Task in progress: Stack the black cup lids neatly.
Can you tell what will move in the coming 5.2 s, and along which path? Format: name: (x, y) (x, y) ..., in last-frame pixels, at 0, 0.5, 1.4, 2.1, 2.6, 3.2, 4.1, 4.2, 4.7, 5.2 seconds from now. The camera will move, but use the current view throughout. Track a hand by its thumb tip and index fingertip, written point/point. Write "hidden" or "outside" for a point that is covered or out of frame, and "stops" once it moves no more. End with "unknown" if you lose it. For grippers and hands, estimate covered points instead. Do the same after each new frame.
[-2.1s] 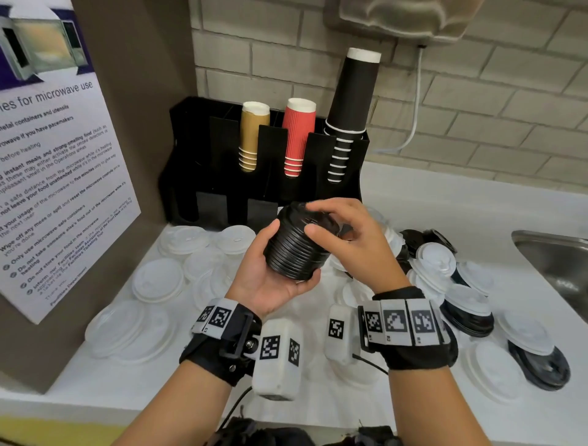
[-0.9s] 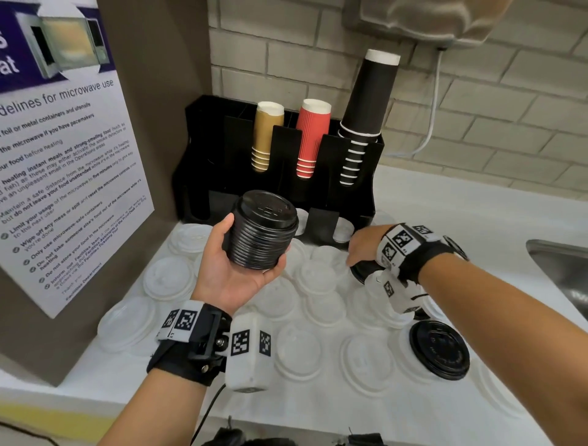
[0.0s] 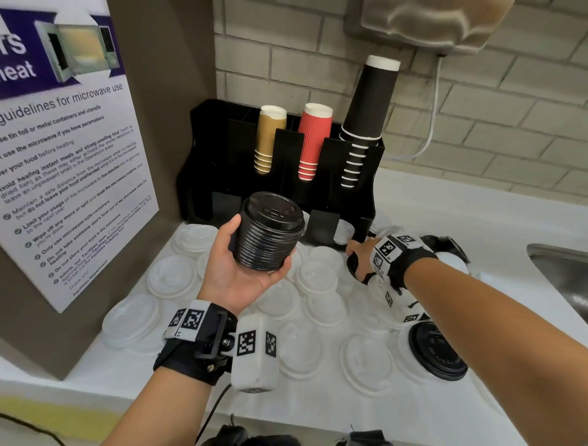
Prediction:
stack of black cup lids: (267, 232) (268, 234) (303, 257) (299, 244) (320, 248) (332, 255) (330, 258) (326, 250) (299, 238) (297, 241)
black cup lid: (356, 264) (356, 246) (319, 232) hidden hidden hidden hidden hidden hidden hidden
black cup lid: (437, 350) (437, 350) (437, 350) (437, 350) (434, 349) (390, 256) (343, 236) hidden hidden hidden
white cup lid: (439, 297) (439, 297) (439, 297) (439, 297) (439, 297) (439, 297) (387, 291) (383, 291) (364, 289) (363, 293)
white cup lid: (450, 271) (450, 271) (450, 271) (450, 271) (450, 271) (450, 271) (450, 271) (450, 271) (450, 271) (436, 290)
left hand: (245, 215)/(279, 219) (242, 218)/(278, 221) (291, 241)/(317, 245) (275, 232)/(307, 232) (293, 234)/(319, 232) (302, 239)/(330, 241) (309, 247)/(320, 234) (303, 244)/(314, 230) (280, 232)/(288, 218) (276, 235)/(286, 221)
right hand: (360, 278)/(351, 250) (350, 251)/(343, 231) (311, 247)/(307, 217) (386, 247)/(380, 246) (424, 369)/(431, 320) (387, 262)/(394, 225) (332, 254)/(327, 216) (350, 229)/(353, 198) (383, 304)/(385, 289) (423, 297)/(425, 257)

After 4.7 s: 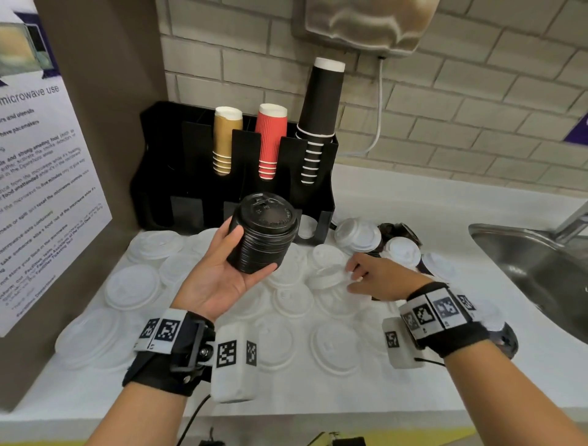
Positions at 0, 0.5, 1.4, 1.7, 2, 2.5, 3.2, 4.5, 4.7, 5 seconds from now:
stack of black cup lids: (262, 234) (259, 237) (259, 223) (267, 224) (277, 226) (286, 226) (305, 244) (298, 225) (306, 223) (314, 226)
black cup lid: hidden (367, 267) (367, 267) (367, 267) (370, 264) (361, 230) (322, 226) hidden hidden hidden
black cup lid: hidden (377, 287) (377, 287) (377, 287) (377, 287) (377, 287) (377, 287) (378, 266) (375, 231) (348, 198)
white cup lid: (401, 252) (392, 271) (340, 242) (329, 258) (329, 258) (329, 258) (329, 258) (329, 258) (329, 258) hidden
left hand: (242, 229)/(250, 215) (238, 232)/(248, 218) (240, 219)/(248, 204) (247, 218)/(260, 209) (258, 220)/(270, 213) (272, 224)/(274, 209) (293, 243)/(288, 224) (282, 221)/(284, 212) (290, 221)/(293, 211) (301, 225)/(301, 210)
right hand: (346, 290)/(347, 275) (382, 279)/(382, 243) (347, 272)/(329, 241) (327, 249)/(323, 220) (356, 263)/(372, 249) (353, 231)/(351, 208) (316, 237)/(290, 208) (386, 283)/(363, 250) (380, 246)/(360, 214) (348, 209)/(333, 172)

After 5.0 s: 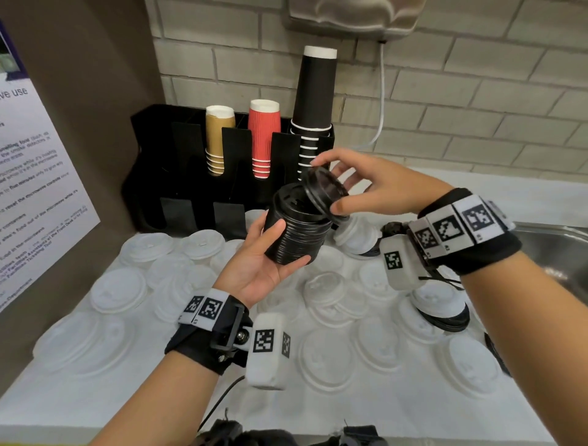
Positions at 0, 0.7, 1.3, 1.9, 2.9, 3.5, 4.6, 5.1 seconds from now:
stack of black cup lids: (298, 225) (310, 227) (300, 224) (306, 228) (322, 237) (310, 226) (322, 231) (320, 237)
black cup lid: (447, 319) (447, 319) (447, 319) (439, 309) (343, 220) hidden hidden hidden
black cup lid: (495, 353) (495, 353) (495, 353) (495, 353) (495, 353) (495, 353) (522, 354) (407, 233)
white cup lid: (438, 299) (438, 299) (426, 288) (364, 268) stops
left hand: (282, 224)/(286, 209) (292, 227)/(296, 214) (283, 224)/(289, 210) (290, 226)/(297, 213) (309, 239)/(306, 216) (290, 227)/(296, 212) (306, 230)/(311, 213) (306, 242)/(303, 219)
right hand: (331, 206)/(312, 164) (328, 206)/(318, 168) (428, 310)/(407, 272) (434, 324)/(422, 286) (338, 223)/(314, 186) (446, 296)/(435, 267) (489, 352)/(506, 316) (386, 236)/(386, 193)

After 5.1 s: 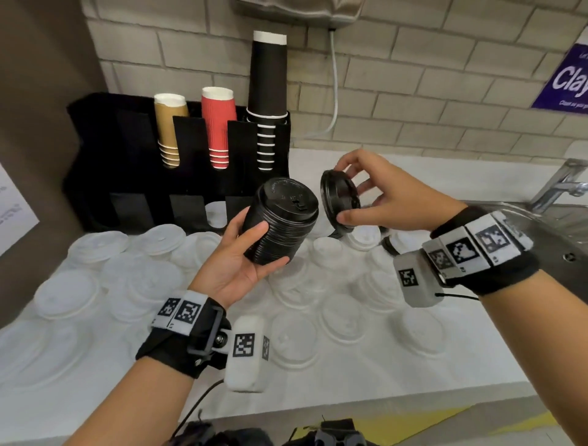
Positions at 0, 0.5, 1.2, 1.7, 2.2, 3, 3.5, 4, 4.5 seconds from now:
stack of black cup lids: (279, 222) (269, 220) (249, 201) (229, 195) (230, 201) (242, 191) (251, 195) (247, 193) (250, 190)
black cup lid: (339, 200) (273, 192) (221, 158) hidden hidden hidden hidden hidden hidden
black cup lid: (390, 246) (390, 246) (390, 246) (390, 246) (390, 246) (398, 230) (271, 158) (255, 163) (257, 161)
white cup lid: hidden hidden hidden (400, 241) (397, 236) (368, 263) stops
left hand: (265, 226)/(262, 205) (257, 230)/(253, 205) (236, 207)/(238, 191) (208, 200)/(215, 186) (211, 205)/(214, 190) (223, 193)/(224, 181) (239, 197)/(235, 183) (236, 202)/(228, 185) (238, 196)/(235, 182)
right hand: (339, 215)/(336, 174) (283, 203)/(263, 169) (256, 174)/(252, 138) (388, 236)/(397, 223) (380, 240)/(388, 219) (380, 224)/(384, 212) (272, 175)/(265, 136) (262, 174)/(231, 146) (257, 176)/(236, 141)

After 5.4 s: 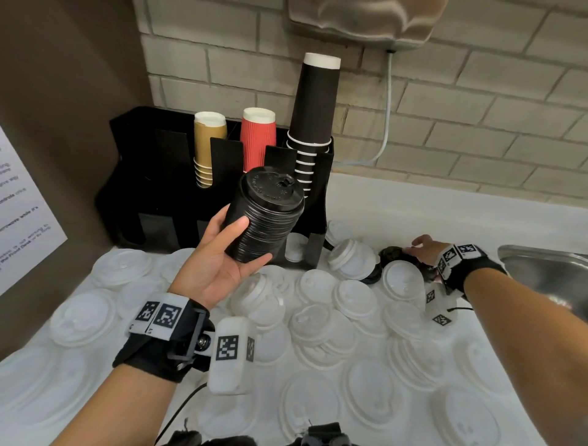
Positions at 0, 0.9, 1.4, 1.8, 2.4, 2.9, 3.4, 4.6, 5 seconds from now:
stack of black cup lids: (264, 214) (278, 222) (278, 222) (267, 217) (259, 216) (270, 222) (273, 222) (257, 218) (253, 218)
black cup lid: (419, 261) (294, 192) (293, 193) hidden hidden hidden hidden hidden hidden
black cup lid: (392, 256) (392, 256) (392, 256) (392, 256) (392, 249) (325, 185) (287, 191) hidden hidden
white cup lid: (352, 259) (352, 259) (352, 259) (352, 259) (352, 259) (352, 259) hidden (344, 263) (339, 263)
left hand: (243, 222)/(243, 202) (260, 234)/(257, 208) (259, 233)/(257, 208) (245, 225)/(245, 204) (238, 225)/(238, 204) (248, 229)/(247, 207) (255, 234)/(251, 207) (235, 228)/(235, 208) (231, 229)/(231, 208)
right hand: (402, 250)/(415, 246) (287, 202)/(271, 168) (279, 205)/(266, 167) (374, 225)/(378, 211) (385, 245)/(389, 237) (324, 195)/(320, 153) (291, 202)/(264, 166) (361, 253)/(355, 236) (353, 260)/(353, 236)

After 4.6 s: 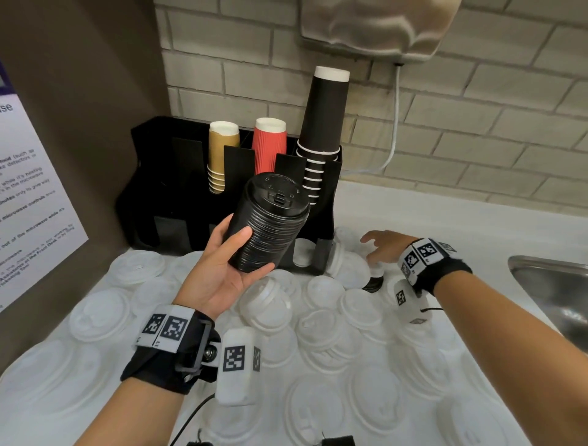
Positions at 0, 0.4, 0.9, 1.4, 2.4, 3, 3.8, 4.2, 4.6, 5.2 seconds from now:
stack of black cup lids: (267, 223) (263, 223) (269, 224) (269, 221) (281, 225) (255, 216) (245, 211) (244, 210) (246, 212) (277, 239)
black cup lid: (374, 283) (374, 283) (361, 273) (375, 249) (294, 194) hidden hidden hidden hidden hidden
black cup lid: hidden hidden hidden hidden hidden hidden (343, 242) (340, 240) (349, 219) (345, 195)
left hand: (246, 231)/(246, 212) (242, 232)/(242, 212) (249, 232)/(247, 213) (247, 229)/(248, 210) (264, 237)/(260, 214) (233, 226)/(232, 207) (225, 220)/(221, 202) (225, 221)/(220, 201) (226, 222)/(222, 203) (250, 244)/(257, 233)
right hand: (369, 260)/(363, 243) (360, 266)/(361, 243) (357, 294)/(345, 262) (367, 258)/(368, 230) (298, 212)/(277, 172) (335, 264)/(344, 239) (345, 238)/(351, 230) (345, 258)/(330, 238) (346, 217)/(357, 200) (357, 194)/(355, 175)

